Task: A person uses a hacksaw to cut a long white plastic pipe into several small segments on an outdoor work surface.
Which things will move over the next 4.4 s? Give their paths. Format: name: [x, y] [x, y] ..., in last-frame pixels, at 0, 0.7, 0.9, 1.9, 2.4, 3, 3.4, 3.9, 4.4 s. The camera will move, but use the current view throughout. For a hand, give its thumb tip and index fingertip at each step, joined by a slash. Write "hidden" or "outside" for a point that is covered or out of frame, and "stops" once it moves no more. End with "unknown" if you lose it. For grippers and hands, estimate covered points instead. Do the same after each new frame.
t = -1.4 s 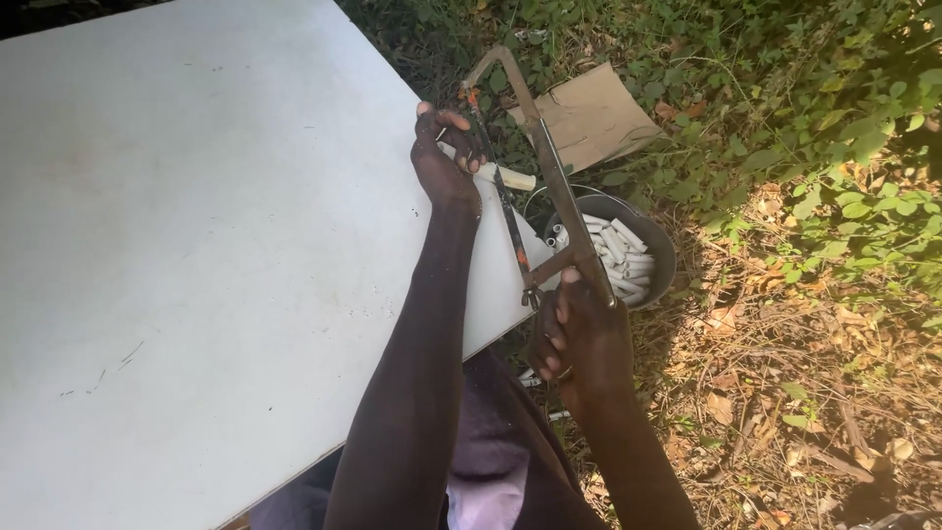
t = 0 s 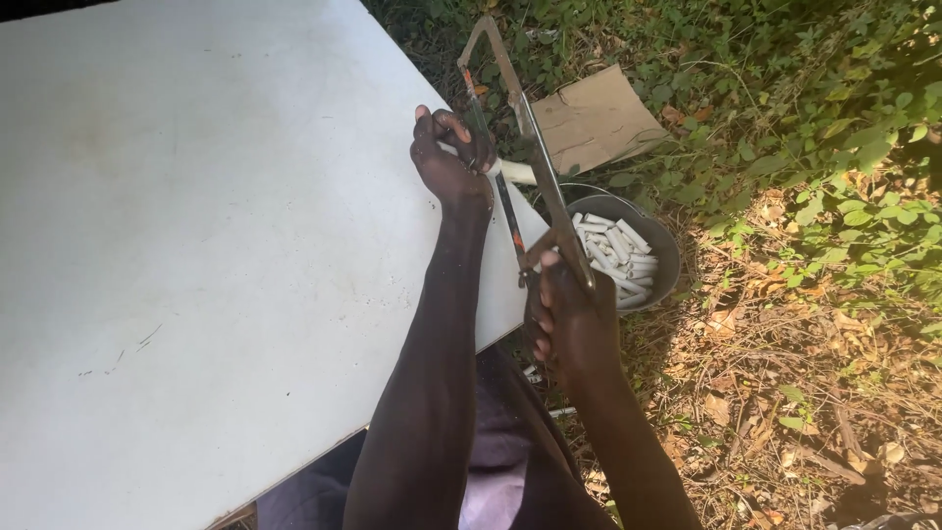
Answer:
metal hacksaw: [534, 165] [499, 159] [493, 205] [476, 164] [469, 159] [462, 158] [462, 146] [453, 151] [445, 141]
white plastic pipe: [490, 165] [469, 162] [438, 152] [431, 159] [427, 160] [415, 161] [416, 155] [403, 157] [377, 150]
left hand: [417, 106]/[464, 136] [386, 125]/[431, 139] [362, 129]/[395, 141] [360, 131]/[389, 143] [363, 132]/[391, 146] [347, 136]/[377, 147] [346, 134]/[376, 147] [335, 135]/[365, 146] [294, 127]/[334, 127]
right hand: [553, 264]/[546, 315] [517, 260]/[513, 307] [517, 319]/[532, 370] [509, 266]/[508, 321] [501, 256]/[515, 311] [500, 256]/[503, 310] [492, 247]/[492, 300] [486, 246]/[490, 299] [494, 234]/[495, 289]

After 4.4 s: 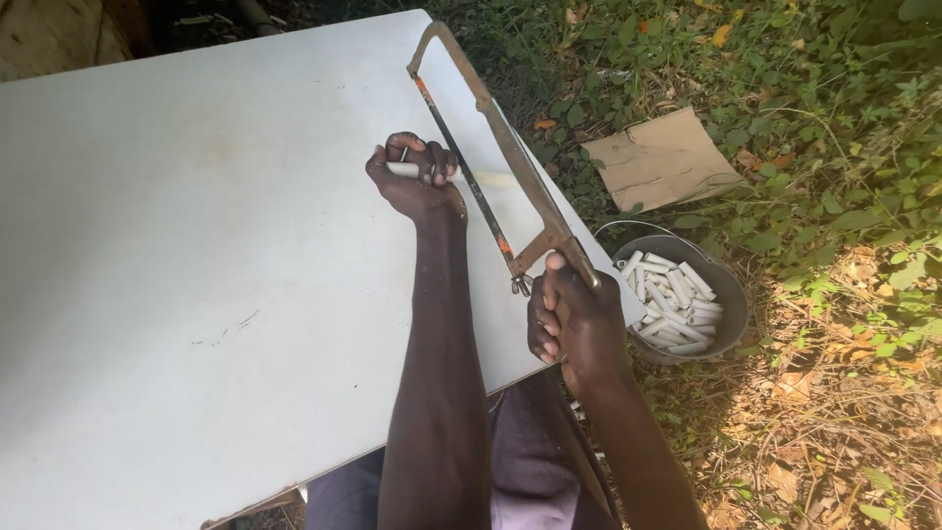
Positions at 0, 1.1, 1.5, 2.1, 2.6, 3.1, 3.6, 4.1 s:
metal hacksaw: [512, 171] [442, 165] [440, 156] [449, 157] stops
white plastic pipe: [449, 175] [333, 179] [336, 168] [329, 161] [315, 154] [365, 154] [398, 140] [401, 146]
short white pipe segment: hidden hidden hidden hidden [384, 166] [401, 136] [415, 141] [420, 144]
left hand: [381, 151]/[415, 153] [262, 109]/[287, 115] [265, 120]/[290, 111] [252, 98]/[312, 126] [253, 102]/[315, 112] [354, 139]/[376, 119] [401, 130]/[400, 112] [405, 131]/[402, 119]
right hand: [550, 258]/[546, 308] [476, 247]/[481, 228] [494, 241]/[482, 216] [365, 183]/[386, 199] [378, 170]/[385, 183] [378, 135]/[374, 127] [403, 105]/[397, 92] [414, 106]/[401, 101]

